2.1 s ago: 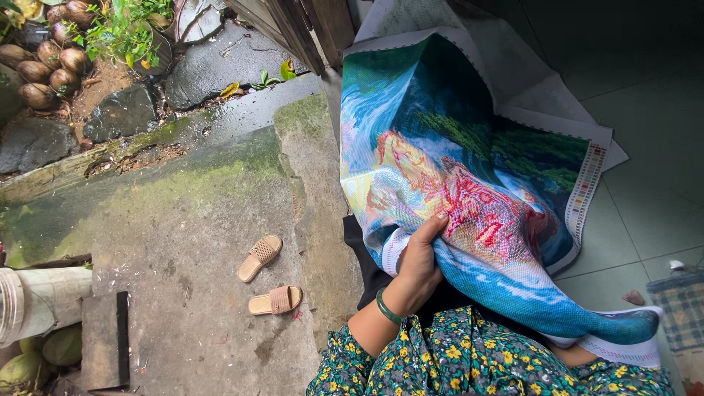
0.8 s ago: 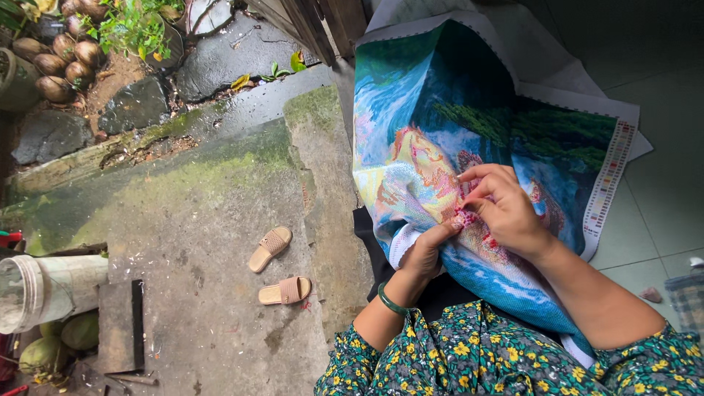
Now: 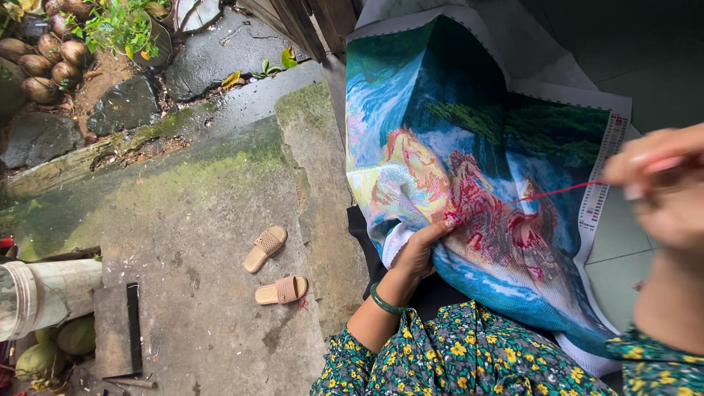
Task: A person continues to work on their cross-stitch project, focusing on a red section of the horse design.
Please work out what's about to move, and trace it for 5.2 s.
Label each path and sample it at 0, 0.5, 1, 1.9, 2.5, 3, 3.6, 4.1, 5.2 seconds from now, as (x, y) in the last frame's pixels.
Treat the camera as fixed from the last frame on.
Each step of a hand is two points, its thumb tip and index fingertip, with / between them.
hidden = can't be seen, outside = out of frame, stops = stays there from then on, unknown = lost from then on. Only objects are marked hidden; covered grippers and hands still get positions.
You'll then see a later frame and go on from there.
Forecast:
needle with red thread: (592, 183) (467, 226) (463, 218) (464, 220) (463, 224) (456, 217) (498, 194) hidden (459, 212)
left hand: (452, 226)/(464, 217) (459, 221)/(459, 215) (459, 220)/(458, 214) (456, 214)/(456, 209) (456, 219)/(450, 216) (457, 217)/(454, 210) (448, 218)/(463, 213) (451, 221)/(463, 222) (448, 219)/(451, 211)
right hand: (635, 183)/(634, 159) (490, 228)/(472, 225) (481, 224)/(469, 218) (479, 225)/(469, 218) (468, 221)/(464, 215) (460, 214)/(475, 198) (520, 198)/(502, 190) (473, 223)/(462, 229) (482, 210)/(465, 214)

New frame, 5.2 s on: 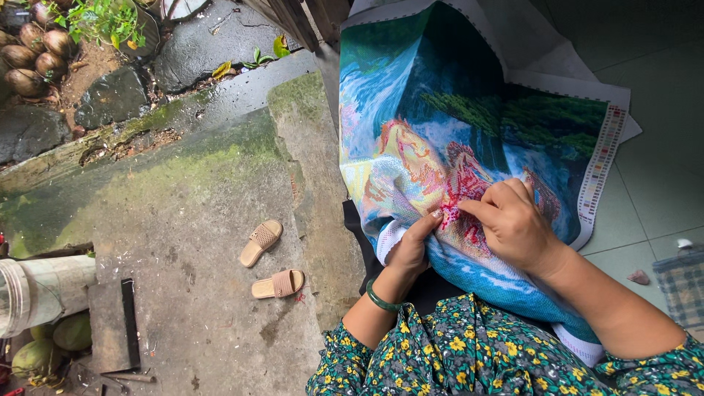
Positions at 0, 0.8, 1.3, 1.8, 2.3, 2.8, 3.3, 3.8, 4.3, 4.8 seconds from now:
printed cross-stitch fabric: (471, 164) (471, 164) (471, 164) (472, 164) (471, 164) (472, 162) (461, 243) (457, 214) (456, 171) (458, 169)
needle with red thread: (455, 205) (454, 204) (453, 204) (452, 201) (452, 201) (452, 202) (439, 270) (507, 255) (609, 232) (530, 233)
left hand: (444, 211)/(448, 203) (445, 212)/(447, 203) (448, 214)/(450, 203) (453, 219)/(455, 207) (454, 221)/(452, 209) (456, 217)/(456, 209) (430, 273)/(439, 262) (425, 243)/(437, 234) (424, 211)/(437, 202) (441, 221)/(446, 213)
right hand: (479, 202)/(461, 207) (482, 202)/(457, 201) (476, 200)/(456, 204) (468, 188)/(460, 201) (465, 189)/(455, 203) (462, 193)/(456, 204) (454, 281)/(443, 268) (427, 265)/(422, 271) (671, 234)/(669, 246) (560, 223)/(558, 209)

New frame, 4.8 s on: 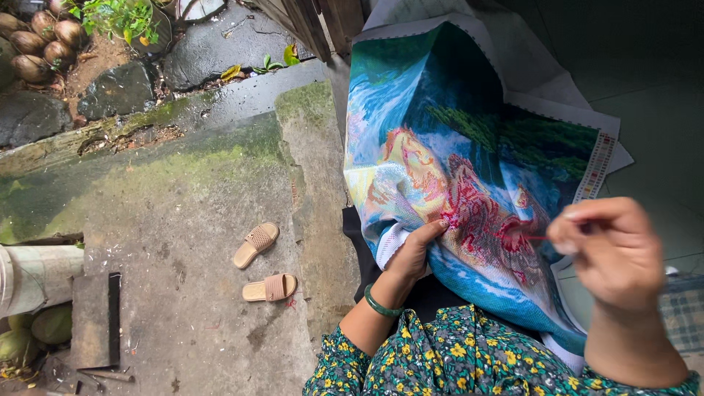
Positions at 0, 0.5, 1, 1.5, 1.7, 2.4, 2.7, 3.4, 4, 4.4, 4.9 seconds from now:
needle with red thread: (544, 238) (459, 224) (455, 225) (456, 225) (456, 224) (456, 227) (456, 227) (456, 226) (451, 211) (479, 227) (563, 163)
left hand: (453, 226)/(457, 219) (460, 227)/(460, 218) (458, 232)/(458, 223) (459, 229)/(460, 222) (456, 226)/(458, 224) (449, 223)/(446, 216) (449, 223)/(447, 217) (452, 220)/(450, 218) (458, 223)/(456, 213) (444, 224)/(457, 210) (438, 224)/(450, 220)
right hand: (573, 229)/(573, 216) (479, 228)/(465, 221) (472, 234)/(460, 225) (474, 233)/(460, 225) (473, 232)/(461, 224) (458, 227)/(457, 223) (457, 228)/(456, 224) (455, 227)/(455, 223) (458, 213)/(449, 200) (502, 209)/(485, 221) (588, 150)/(589, 127)

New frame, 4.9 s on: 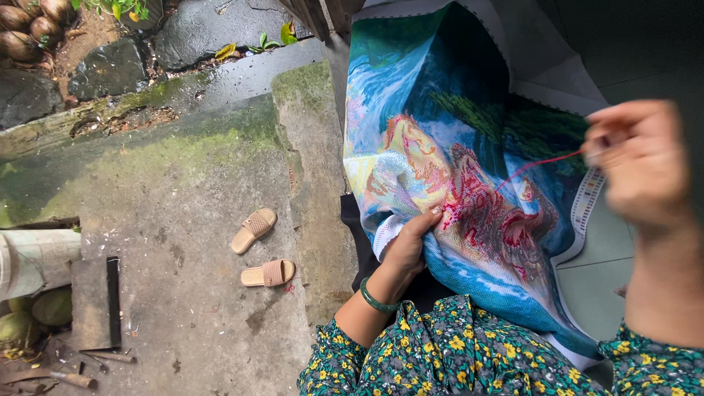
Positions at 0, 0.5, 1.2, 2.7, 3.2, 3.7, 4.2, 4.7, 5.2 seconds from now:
needle with red thread: (572, 154) (457, 208) (455, 208) (454, 208) (454, 208) (457, 203) (457, 207) stops
left hand: (439, 214)/(452, 210) (443, 213)/(444, 205) (444, 213)/(444, 203) (447, 215)/(447, 207) (445, 215)/(445, 208) (457, 223)/(456, 209) stops
right hand: (600, 140)/(603, 116) (481, 206)/(464, 206) (479, 208)/(459, 206) (471, 203)/(458, 207) (474, 201)/(459, 207) (475, 193)/(462, 201) (470, 198)/(461, 209) (464, 203)/(461, 210) (462, 207)/(462, 213)

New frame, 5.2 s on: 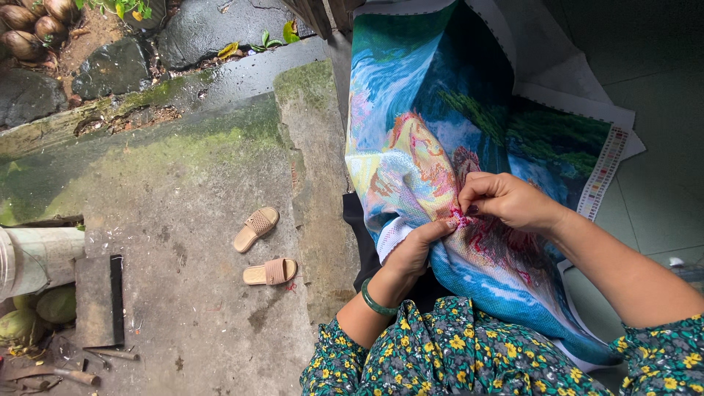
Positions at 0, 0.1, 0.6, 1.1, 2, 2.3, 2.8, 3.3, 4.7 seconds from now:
needle with red thread: (463, 212) (463, 212) (463, 212) (463, 212) (462, 201) (448, 213) (622, 235) hidden (466, 219)
left hand: (462, 225)/(460, 211) (462, 225)/(460, 210) (461, 225)/(461, 211) (461, 224)/(459, 210) (447, 217)/(445, 208) (445, 215)/(448, 210) (442, 213)/(455, 206) (439, 213)/(451, 208) (464, 222)/(463, 209)
right hand: (464, 208)/(464, 214) (464, 209)/(465, 215) (465, 208)/(465, 214) (465, 207)/(464, 213) (479, 208)/(463, 193) (449, 222)/(448, 223) (672, 264)/(659, 260) unknown

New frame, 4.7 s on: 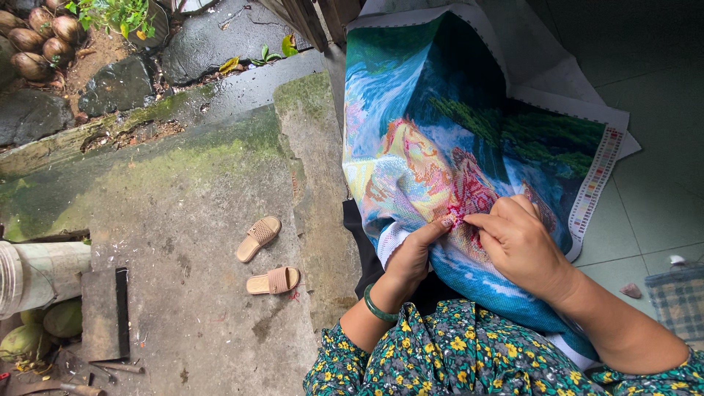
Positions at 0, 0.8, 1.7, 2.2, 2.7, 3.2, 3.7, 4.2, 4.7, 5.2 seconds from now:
needle with red thread: (462, 219) (464, 224) (460, 224) (461, 225) (459, 223) (458, 220) (430, 240) (621, 168) (449, 215) (446, 214)
left hand: (460, 222)/(460, 210) (456, 217)/(454, 209) (454, 217)/(453, 210) (458, 219)/(456, 208) (458, 219)/(452, 208) (463, 220)/(458, 210) (450, 222)/(458, 215) (440, 219)/(440, 208) (432, 216)/(434, 209) (432, 215)/(434, 209)
right hand: (480, 227)/(470, 220) (475, 226)/(467, 222) (463, 224)/(460, 219) (467, 228)/(462, 224) (464, 227)/(460, 222) (460, 220)/(474, 203) (431, 243)/(435, 252) (661, 174)/(654, 145) (476, 209)/(455, 214) (471, 211)/(454, 215)

